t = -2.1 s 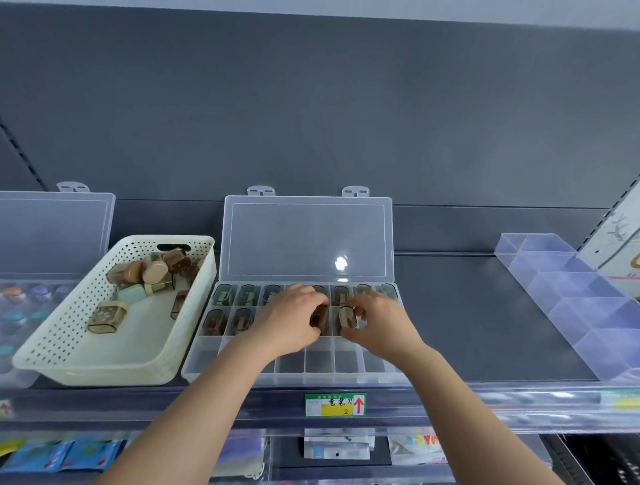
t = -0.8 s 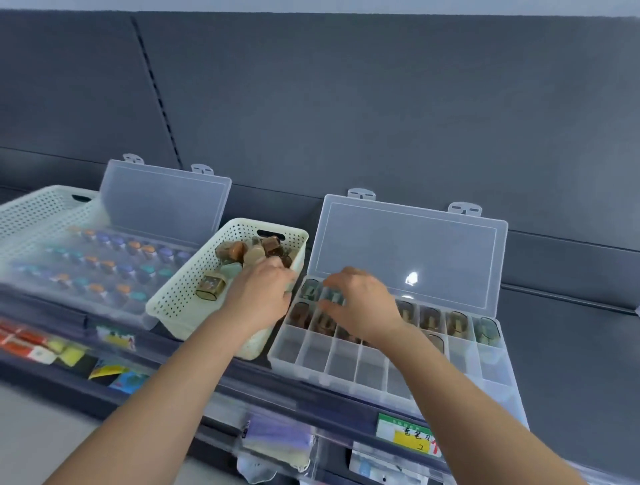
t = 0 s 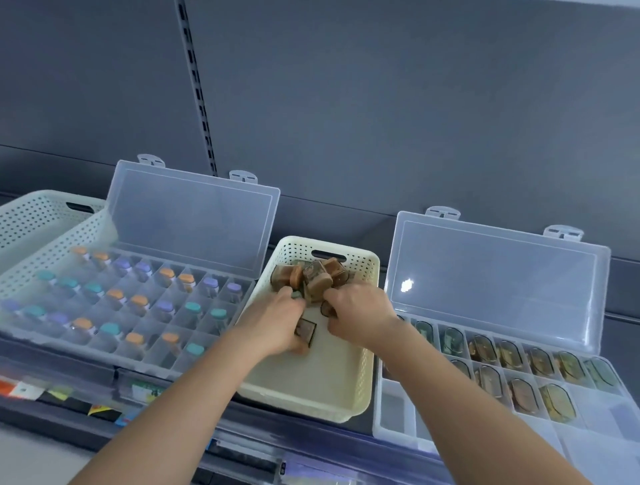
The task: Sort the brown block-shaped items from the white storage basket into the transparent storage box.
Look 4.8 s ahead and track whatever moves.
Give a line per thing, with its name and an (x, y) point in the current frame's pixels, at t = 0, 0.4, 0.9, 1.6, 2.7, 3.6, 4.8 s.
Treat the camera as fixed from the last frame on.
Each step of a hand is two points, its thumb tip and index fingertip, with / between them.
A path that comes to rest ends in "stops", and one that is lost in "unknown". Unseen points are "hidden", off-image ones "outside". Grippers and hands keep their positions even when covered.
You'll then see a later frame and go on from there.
olive-brown translucent block: (303, 333) (331, 308) (421, 369) (416, 405) (395, 409) stops
red-brown translucent block: (329, 308) (378, 292) (453, 363) (443, 414) (429, 417) stops
dark brown translucent block: hidden hidden hidden hidden hidden (304, 278) (494, 402)
pale brown translucent block: hidden hidden hidden hidden hidden (319, 275) (534, 411)
left hand: (304, 338)/(299, 315) (351, 327)/(349, 285) (443, 387)/(442, 331) (419, 411)/(433, 379) (386, 348)/(389, 318) (293, 282)/(302, 267) (496, 415)/(508, 363)
right hand: (333, 310)/(333, 303) (371, 302)/(357, 272) (443, 374)/(443, 348) (425, 429)/(448, 408) (391, 356)/(392, 337) (317, 288)/(320, 261) (502, 426)/(503, 378)

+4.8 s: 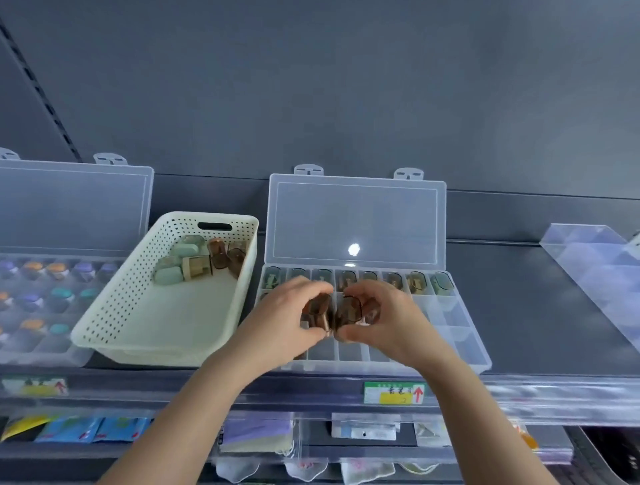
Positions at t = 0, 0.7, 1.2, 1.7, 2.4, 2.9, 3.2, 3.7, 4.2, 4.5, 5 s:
dark brown translucent block: (320, 312) (325, 342) stops
pale brown translucent block: (348, 311) (354, 340) (343, 342) stops
green translucent block: (168, 275) (168, 275) (168, 275) (175, 274) (184, 273) (224, 239) (333, 277) (383, 337) (384, 346) stops
yellow-brown translucent block: (196, 267) (196, 267) (196, 267) (198, 267) (199, 268) (259, 233) (361, 265) (423, 334) (414, 343) (413, 345) (411, 350)
left hand: (330, 324)/(340, 281) (334, 343)/(344, 313) (326, 318)/(333, 289) (186, 266)/(196, 251) (174, 277)/(181, 260) (246, 242)/(240, 222) (337, 275)/(343, 247) (404, 343)/(402, 300) (400, 340)/(395, 305) (393, 340)/(392, 309) (344, 307)/(343, 277)
right hand: (336, 332)/(341, 295) (339, 349)/(342, 317) (329, 332)/(328, 297) (240, 261)/(234, 249) (208, 267)/(206, 250) (254, 249)/(259, 217) (362, 271)/(356, 239) (415, 347)/(407, 317) (408, 342)/(400, 325) (409, 344)/(402, 330) (375, 302)/(362, 282)

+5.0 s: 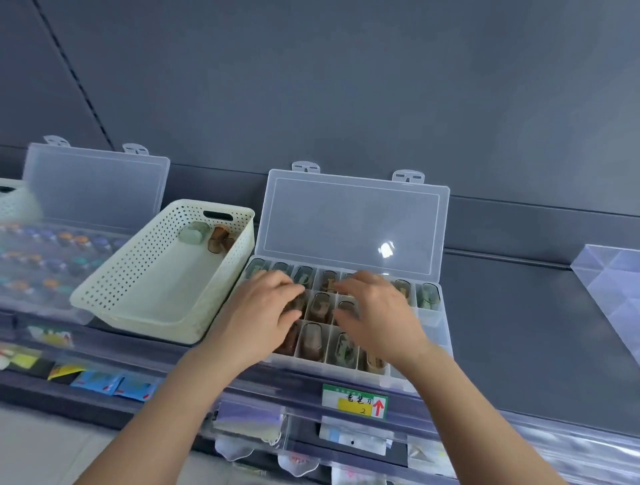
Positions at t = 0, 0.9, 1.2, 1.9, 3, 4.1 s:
brown translucent block: (218, 239) (222, 240) (202, 213) (318, 254) (400, 320) hidden
brown translucent block: (229, 244) (222, 248) (221, 225) (347, 266) (429, 325) (430, 325)
left hand: (303, 303)/(310, 274) (216, 246)/(220, 234) (210, 222)/(215, 202) (334, 267)/(330, 252) (414, 313)/(414, 295) (240, 254)/(246, 245)
right hand: (336, 303)/(330, 281) (224, 244)/(228, 243) (217, 230)/(225, 224) (335, 280)/(347, 250) (420, 327)/(426, 307) (292, 257)/(288, 242)

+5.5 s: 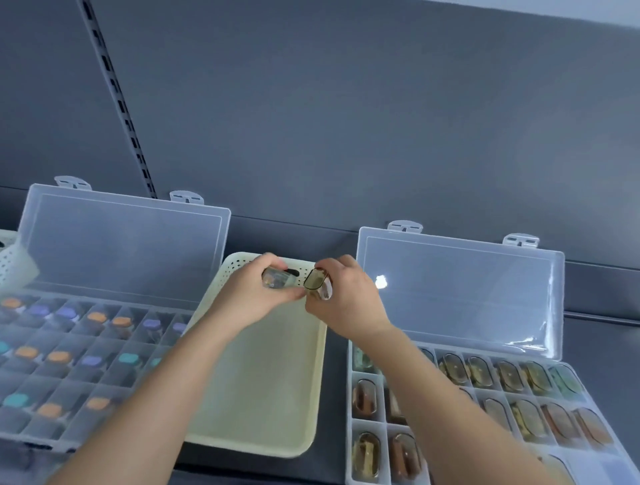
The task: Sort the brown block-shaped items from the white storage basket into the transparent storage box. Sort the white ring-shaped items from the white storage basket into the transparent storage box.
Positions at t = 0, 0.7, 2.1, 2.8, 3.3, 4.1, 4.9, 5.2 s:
green translucent block: (278, 278) (570, 457) outside outside outside hidden hidden hidden
amber translucent block: (317, 281) (612, 451) outside outside outside hidden hidden hidden
cream perforated basket: (258, 360) (258, 360) (258, 360) (258, 360) (258, 360) (257, 367) outside outside
left hand: (306, 289)/(289, 269) (567, 461)/(537, 409) outside/(593, 437) (456, 420)/(438, 381) (217, 373)/(198, 336) (169, 362)/(170, 361) outside outside
right hand: (311, 294)/(314, 269) (583, 460)/(580, 409) outside/(605, 447) (521, 430)/(504, 393) (301, 388)/(318, 350) (313, 354)/(320, 327) (150, 313)/(133, 309) outside

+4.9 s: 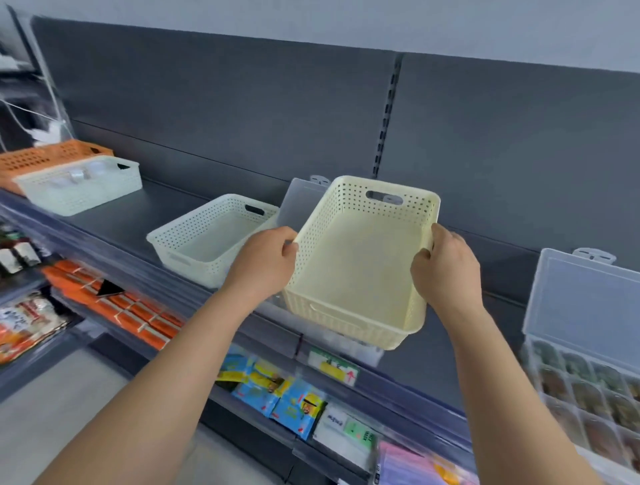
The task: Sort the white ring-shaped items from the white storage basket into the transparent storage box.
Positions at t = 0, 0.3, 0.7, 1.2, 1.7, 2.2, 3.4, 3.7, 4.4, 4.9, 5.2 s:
cream perforated basket: (360, 260) (237, 252) (188, 221) (196, 207) (193, 211) (197, 217) (187, 210) stops
white perforated basket of tape rolls: (80, 185) (80, 185) (80, 185) (80, 185) (80, 185) (80, 185) (90, 194) (106, 200) (122, 189) (127, 181) (136, 191)
white tape roll: hidden hidden hidden hidden hidden hidden (61, 167) (77, 175) (97, 165) (101, 152) (109, 158)
white tape roll: hidden hidden hidden hidden hidden hidden (85, 165) (94, 164) (111, 154) (116, 144) (126, 152)
left hand: (290, 239)/(293, 243) (169, 233)/(177, 243) (133, 201)/(146, 209) (156, 189)/(162, 198) (160, 199)/(156, 206) (169, 198)/(164, 209) (42, 170)/(52, 167) (66, 173)/(72, 169) (86, 163)/(97, 162) (87, 150)/(97, 154) (94, 153)/(109, 156)
right hand: (436, 257)/(429, 251) (308, 246)/(302, 242) (250, 215)/(241, 213) (249, 208)/(243, 205) (245, 222)/(237, 220) (236, 214)/(246, 207) (87, 183)/(94, 181) (110, 185)/(115, 184) (126, 178)/(123, 182) (126, 167)/(142, 169) (135, 178)/(155, 170)

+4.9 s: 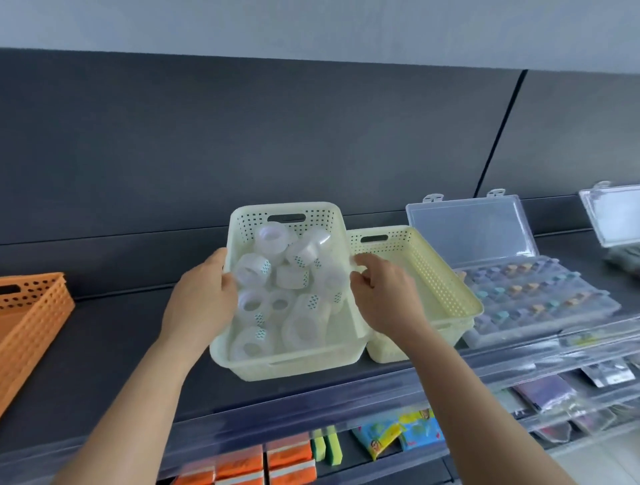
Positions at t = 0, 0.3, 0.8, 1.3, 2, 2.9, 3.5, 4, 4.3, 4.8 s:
white perforated basket of tape rolls: (288, 293) (387, 294) (563, 304) outside outside outside outside outside stops
white tape roll: (252, 270) (347, 268) (535, 273) outside outside outside outside outside outside outside
white tape roll: (310, 246) (413, 245) (607, 263) outside outside outside outside outside outside outside
left hand: (219, 278)/(235, 277) (315, 272)/(324, 266) (499, 267)/(508, 269) (625, 241)/(628, 242) outside outside outside outside outside outside
right hand: (361, 269)/(356, 262) (468, 270)/(453, 250) outside outside outside outside outside outside outside outside

